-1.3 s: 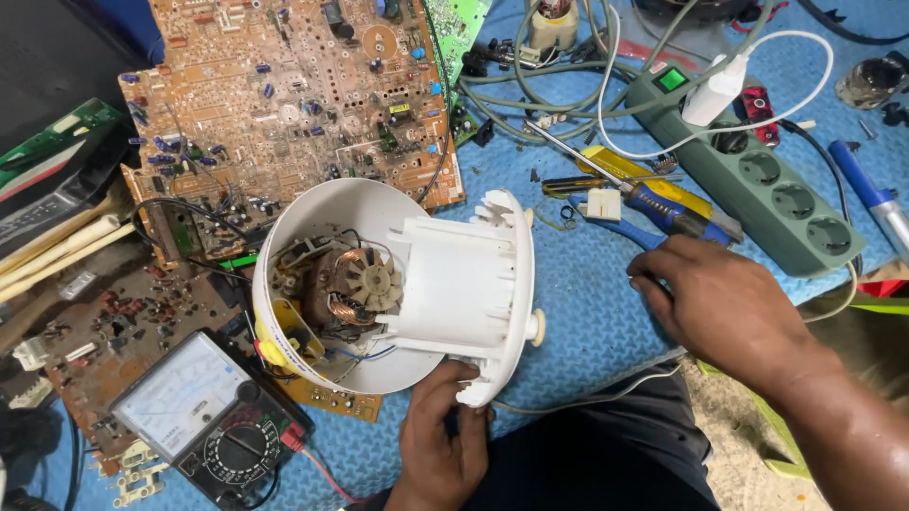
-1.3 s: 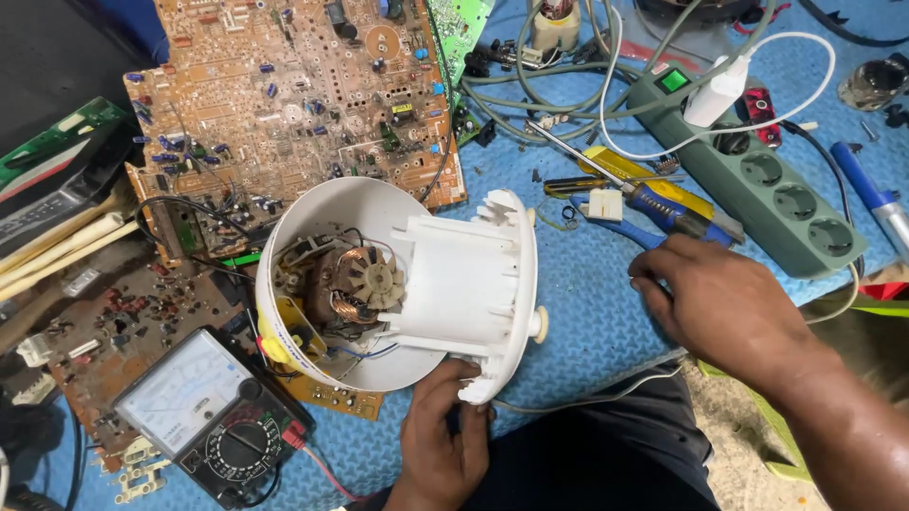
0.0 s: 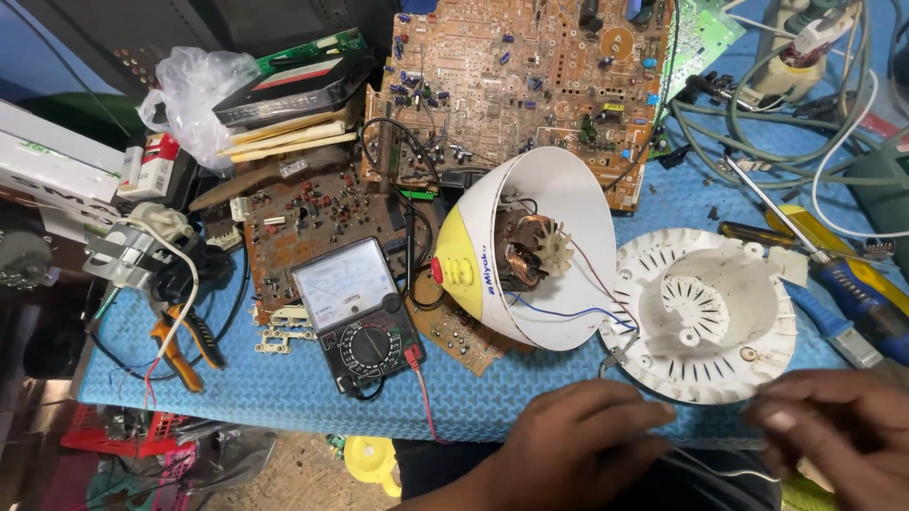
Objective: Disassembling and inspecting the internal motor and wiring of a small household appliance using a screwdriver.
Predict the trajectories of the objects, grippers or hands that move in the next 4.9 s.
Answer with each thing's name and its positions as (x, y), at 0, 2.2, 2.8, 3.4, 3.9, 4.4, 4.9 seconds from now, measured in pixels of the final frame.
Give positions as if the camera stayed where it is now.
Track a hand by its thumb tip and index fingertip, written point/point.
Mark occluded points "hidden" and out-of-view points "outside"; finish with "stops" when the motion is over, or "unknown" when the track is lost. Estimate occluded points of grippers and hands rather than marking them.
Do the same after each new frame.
screwdriver with black and amber handle: (767, 237) (767, 237) (767, 237) (748, 226) (719, 252) (675, 293) (614, 348)
right hand: (780, 403)/(778, 387) (861, 423)/(838, 381) (808, 252)/(799, 232) (760, 227)/(763, 215) unknown

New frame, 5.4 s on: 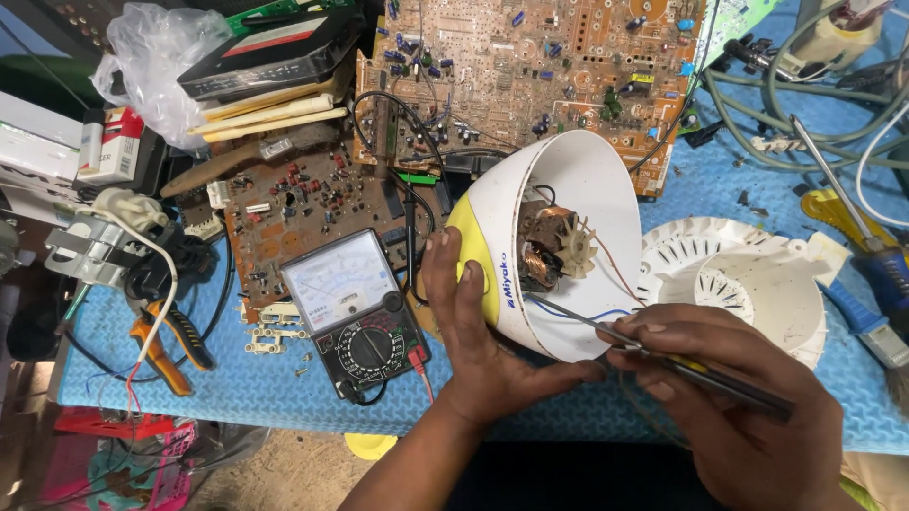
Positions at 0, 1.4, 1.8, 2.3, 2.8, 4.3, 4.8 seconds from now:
screwdriver with black and amber handle: (676, 365) (585, 293) (565, 307) (566, 293) (566, 258) (686, 314) (757, 300)
right hand: (648, 376)/(647, 340) (588, 317)/(574, 276) (579, 321)/(558, 275) (574, 311)/(571, 263) (598, 278)/(582, 229) (657, 307)/(656, 300) (698, 303)/(685, 284)

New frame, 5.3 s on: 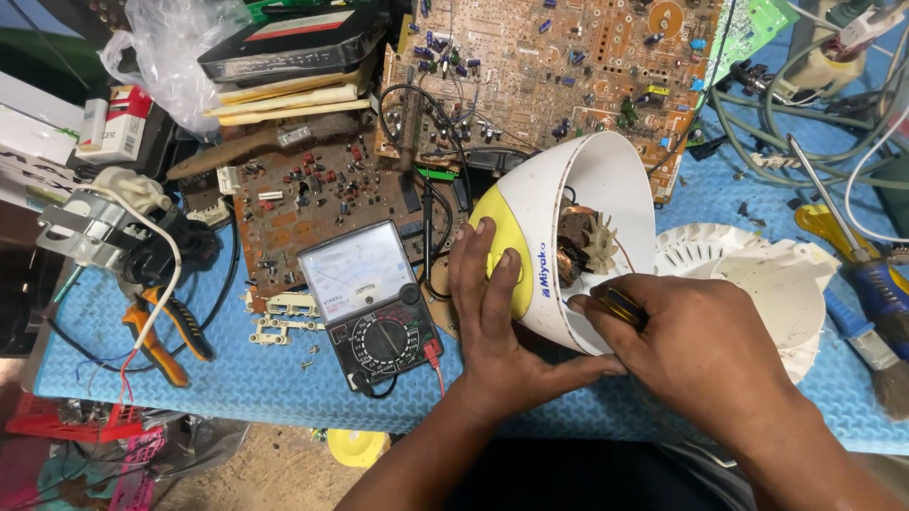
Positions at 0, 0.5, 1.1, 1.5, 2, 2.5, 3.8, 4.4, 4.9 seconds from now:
white and yellow Miyako blender motor housing: (562, 241) (563, 238) (566, 239) (565, 241) (565, 237) (575, 239) (591, 269) (582, 292) (595, 294)
screwdriver with black and amber handle: (611, 302) (616, 300) (608, 299) (619, 304) (623, 297) (620, 305) (629, 430) (616, 441) (617, 451)
left hand: (622, 367)/(510, 261) (620, 365)/(509, 263) (618, 365)/(510, 263) (617, 366)/(509, 264) (610, 364)/(509, 265) (612, 362)/(513, 267) (598, 393)/(516, 317) (591, 436)/(483, 316) (575, 419)/(503, 321)
right hand: (592, 311)/(610, 309) (605, 313)/(605, 296) (602, 316)/(613, 315) (597, 311)/(612, 302) (597, 295)/(601, 290) (599, 313)/(595, 292) (588, 453)/(568, 371) (593, 465)/(563, 389) (594, 472)/(556, 399)

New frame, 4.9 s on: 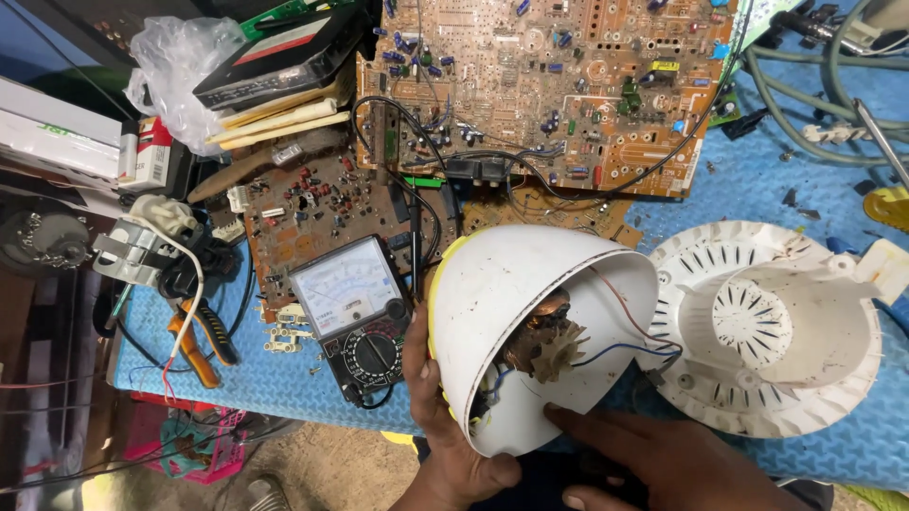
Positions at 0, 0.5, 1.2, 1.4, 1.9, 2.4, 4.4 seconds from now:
screwdriver with black and amber handle: (608, 476) (684, 439) (706, 370) (687, 332) (700, 351) (707, 350) (735, 345)
left hand: (503, 470)/(431, 364) (485, 444)/(417, 348) (473, 439)/(405, 348) (484, 448)/(408, 332) (495, 427)/(432, 339) (495, 426)/(432, 342) outside/(317, 503)
right hand: (579, 496)/(549, 414) (643, 442)/(614, 335) (646, 354)/(645, 279) (663, 337)/(645, 285) (667, 354)/(644, 292) (684, 357)/(654, 305) (673, 337)/(673, 303)

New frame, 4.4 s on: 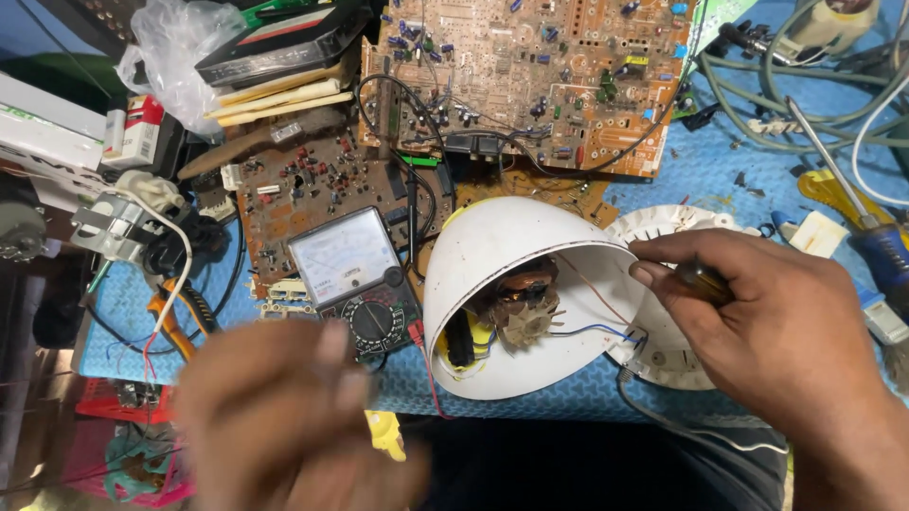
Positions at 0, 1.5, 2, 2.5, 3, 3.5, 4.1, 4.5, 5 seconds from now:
white and yellow Miyako blender motor housing: (525, 295) (545, 277) (535, 261) (531, 254) (520, 241) (505, 234) (497, 237) stops
screwdriver with black and amber handle: (702, 281) (699, 250) (724, 310) (748, 366) (667, 353) (743, 340) (713, 306) (652, 293) (629, 300)
left hand: (419, 425)/(355, 383) (489, 285)/(453, 194) (470, 232)/(453, 174) (450, 260)/(464, 189) (480, 259)/(464, 175) (466, 278)/(439, 192) (452, 299)/(448, 217) stops
right hand: (650, 278)/(649, 252) (667, 252)/(654, 228) unknown

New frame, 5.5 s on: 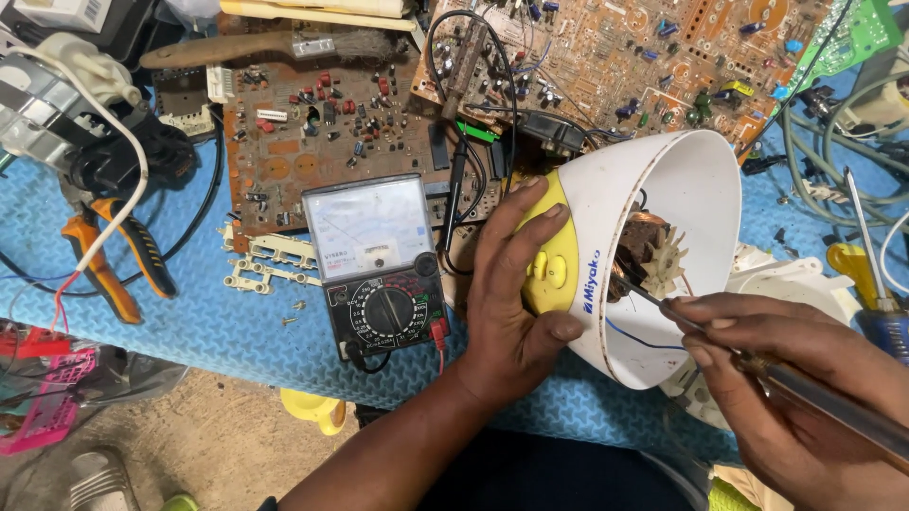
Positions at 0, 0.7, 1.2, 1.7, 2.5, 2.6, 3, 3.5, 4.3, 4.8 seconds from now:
screwdriver with black and amber handle: (764, 369) (762, 366) (764, 367) (754, 365) (749, 372) (750, 369) (751, 371) (756, 370) (763, 350) (783, 397)
left hand: (571, 327)/(557, 215) (571, 326)/(557, 214) (570, 324)/(556, 213) (572, 323)/(556, 211) (571, 321)/(557, 212) (570, 322)/(557, 212) (572, 321)/(557, 213) (570, 322)/(555, 212) (566, 321)/(555, 212) (589, 335)/(551, 215)
right hand: (697, 350)/(703, 324) (690, 331)/(682, 322) (698, 335)/(717, 328) (692, 341)/(704, 319) (685, 348)/(687, 332) (688, 341)/(689, 331) (684, 347)/(693, 331) (686, 334)/(702, 334) (678, 314)/(697, 304) (696, 340)/(700, 330)

